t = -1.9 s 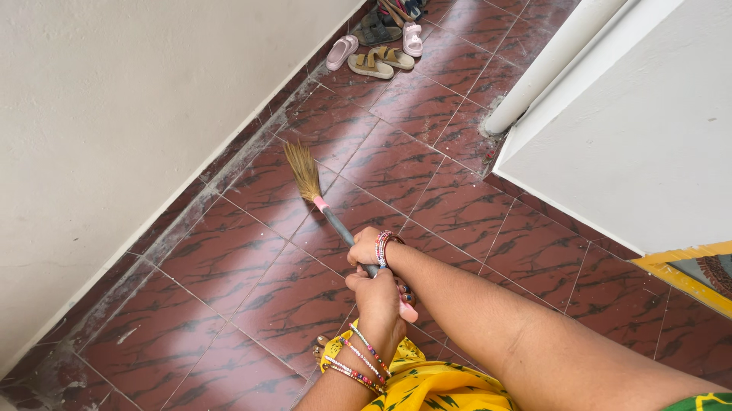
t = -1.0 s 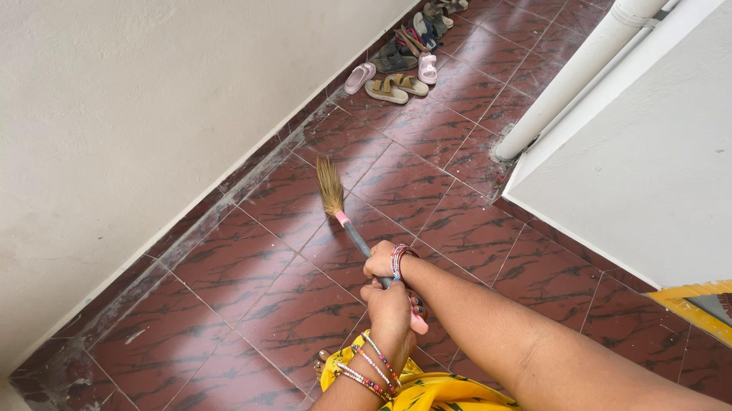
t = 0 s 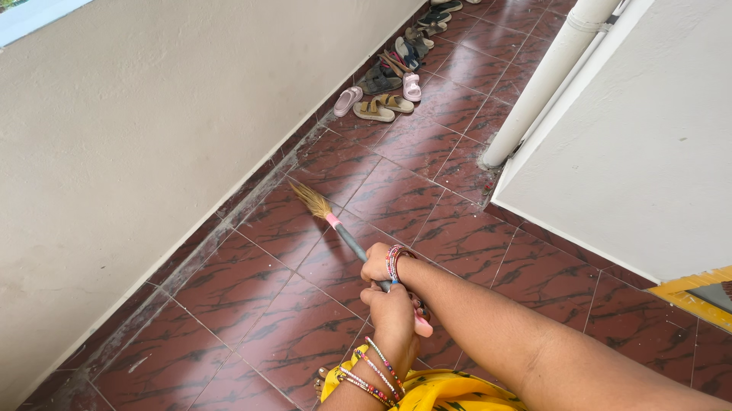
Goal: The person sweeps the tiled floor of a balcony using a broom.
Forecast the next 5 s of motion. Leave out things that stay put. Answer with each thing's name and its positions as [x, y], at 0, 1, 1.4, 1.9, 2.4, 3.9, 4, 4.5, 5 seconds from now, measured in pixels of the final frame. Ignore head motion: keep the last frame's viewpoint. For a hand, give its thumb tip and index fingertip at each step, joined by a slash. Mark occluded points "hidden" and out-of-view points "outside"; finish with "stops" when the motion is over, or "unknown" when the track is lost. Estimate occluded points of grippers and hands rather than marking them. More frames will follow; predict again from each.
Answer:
grass broom with grey and pink handle: [351, 243] [334, 267] [331, 253] [317, 269] [316, 256] [328, 261] [332, 254] [350, 268] [341, 250]
left hand: [400, 286]/[388, 285] [389, 299]/[377, 298] [375, 291]/[363, 291] [360, 304]/[351, 304] [370, 298]/[353, 295] [372, 308]/[359, 303] [372, 304]/[360, 299] [377, 312]/[368, 306] [374, 297]/[364, 294]
right hand: [368, 278]/[370, 275] [358, 298]/[359, 291] [347, 283]/[349, 277] [336, 301]/[340, 295] [334, 287]/[336, 282] [341, 290]/[347, 288] [345, 284]/[348, 282] [358, 296]/[364, 294] [349, 277]/[353, 276]

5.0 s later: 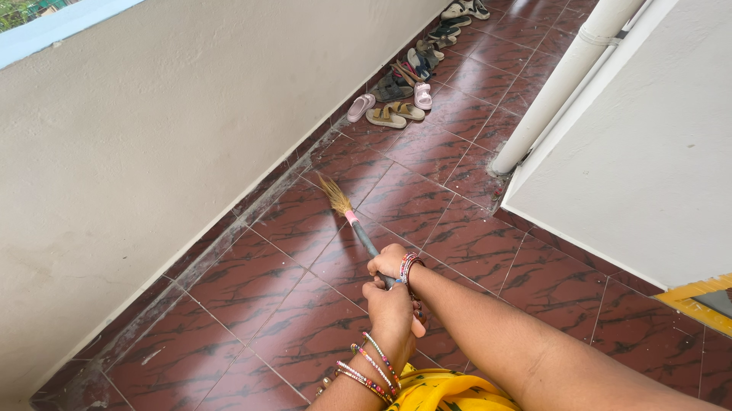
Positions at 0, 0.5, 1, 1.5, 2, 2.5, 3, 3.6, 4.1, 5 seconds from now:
grass broom with grey and pink handle: [367, 242] [372, 250] [356, 254] [327, 269] [344, 246] [313, 271] [272, 298] [321, 276] [300, 306] [314, 303]
left hand: [401, 285]/[391, 283] [403, 292]/[393, 285] [396, 291]/[386, 291] [379, 291]/[372, 295] [375, 283]/[368, 283] [350, 303]/[342, 302] [328, 316]/[322, 320] [360, 310]/[349, 306] [348, 335]/[340, 331] [363, 330]/[353, 332]
right hand: [372, 270]/[376, 269] [377, 280]/[383, 279] [366, 287]/[371, 282] [350, 297]/[355, 291] [353, 272]/[357, 271] [331, 299]/[335, 293] [305, 322]/[309, 315] [340, 301]/[344, 297] [322, 338]/[327, 331] [328, 324]/[333, 320]

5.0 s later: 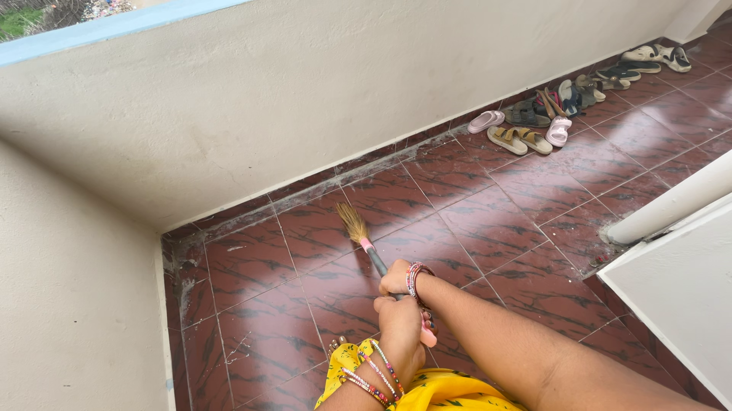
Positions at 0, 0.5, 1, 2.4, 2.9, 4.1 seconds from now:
grass broom with grey and pink handle: [379, 263] [355, 287] [330, 291] [321, 315] [306, 341] [345, 358]
left hand: [413, 299]/[403, 297] [389, 311]/[380, 317] [377, 327]/[363, 323] [350, 359]/[335, 357] [336, 388]/[322, 380] outside
right hand: [381, 288]/[386, 288] [367, 319]/[374, 314] [345, 316]/[350, 312] [336, 333]/[345, 332] [325, 357]/[335, 352] [360, 377]/[368, 374]

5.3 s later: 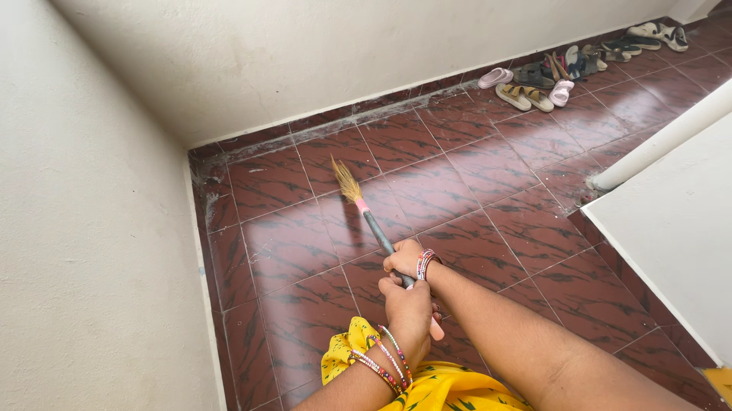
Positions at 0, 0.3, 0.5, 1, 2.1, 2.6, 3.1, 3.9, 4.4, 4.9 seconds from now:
grass broom with grey and pink handle: [380, 235] [408, 260] [402, 279] [371, 299] [327, 312] [346, 302] [413, 310] [358, 297] [383, 288] [356, 299]
left hand: [424, 283]/[407, 278] [446, 303]/[429, 301] [447, 321]/[427, 319] [422, 346]/[403, 342] [357, 374]/[344, 368] [383, 365]/[364, 358] [427, 347]/[433, 346] [415, 323]/[399, 316] [404, 329]/[407, 323] [384, 338]/[388, 335]
right hand: [386, 267]/[390, 265] [410, 290]/[415, 288] [407, 308]/[411, 305] [379, 323]/[384, 319] [338, 340]/[345, 335] [354, 328]/[358, 323] [408, 318]/[409, 323] [384, 327]/[388, 327] [383, 307]/[391, 308] [360, 327]/[362, 325]

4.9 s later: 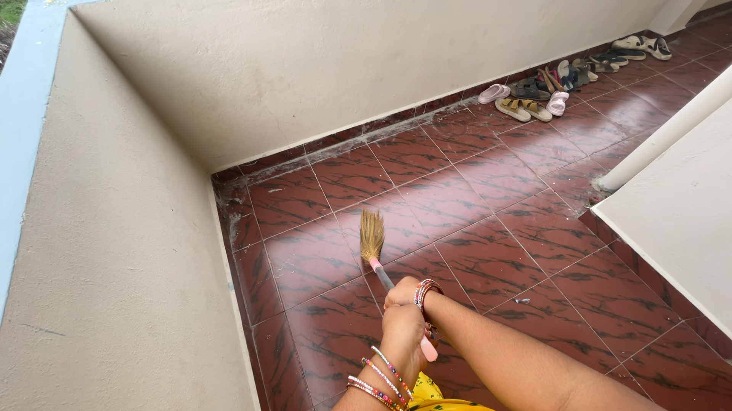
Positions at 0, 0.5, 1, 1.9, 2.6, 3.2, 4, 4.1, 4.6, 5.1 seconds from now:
grass broom with grey and pink handle: [385, 280] [369, 263] [413, 275] [359, 264] [367, 287] [359, 242] [381, 233] [373, 234] [400, 195] [408, 195]
left hand: [416, 309]/[420, 307] [418, 303]/[406, 287] [433, 298]/[439, 299] [396, 308]/[386, 290] [394, 327]/[400, 323] [393, 283]/[386, 265] [414, 261]/[415, 258] [408, 258]/[411, 254] [436, 218]/[424, 212] [435, 209]/[436, 209]
right hand: [390, 308]/[392, 308] [378, 289]/[381, 289] [413, 296]/[421, 296] [366, 288]/[371, 290] [373, 313]/[380, 313] [365, 268]/[369, 268] [385, 261]/[390, 261] [378, 260]/[381, 259] [402, 223]/[407, 223] [409, 220]/[414, 221]

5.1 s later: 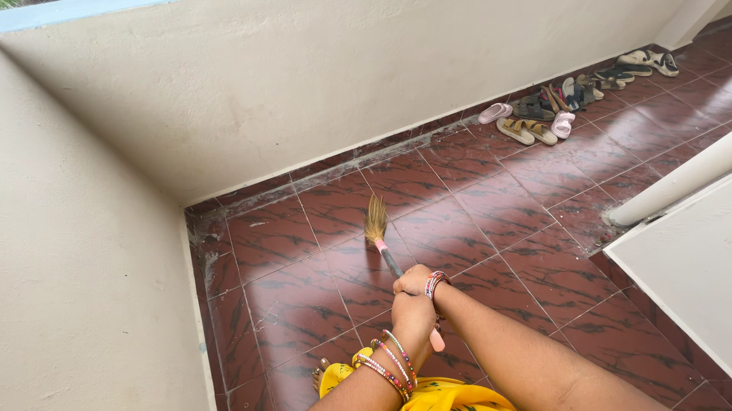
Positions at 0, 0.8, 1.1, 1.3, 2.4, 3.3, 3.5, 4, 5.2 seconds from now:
grass broom with grey and pink handle: [395, 267] [359, 254] [388, 250] [389, 257] [302, 247] [272, 254] [275, 244] [288, 237] [305, 260]
left hand: [426, 301]/[428, 298] [407, 286]/[383, 279] [419, 283]/[406, 276] [417, 290]/[417, 285] [344, 257]/[328, 252] [317, 259]/[312, 249] [329, 243]/[322, 235] [334, 223]/[333, 217] [352, 253]/[348, 249]
right hand: [397, 292]/[403, 292] [369, 278]/[373, 279] [389, 274]/[392, 276] [389, 279]/[392, 281] [314, 270]/[323, 268] [289, 272]/[296, 274] [295, 258]/[302, 261] [311, 254]/[318, 252] [320, 277]/[326, 274]

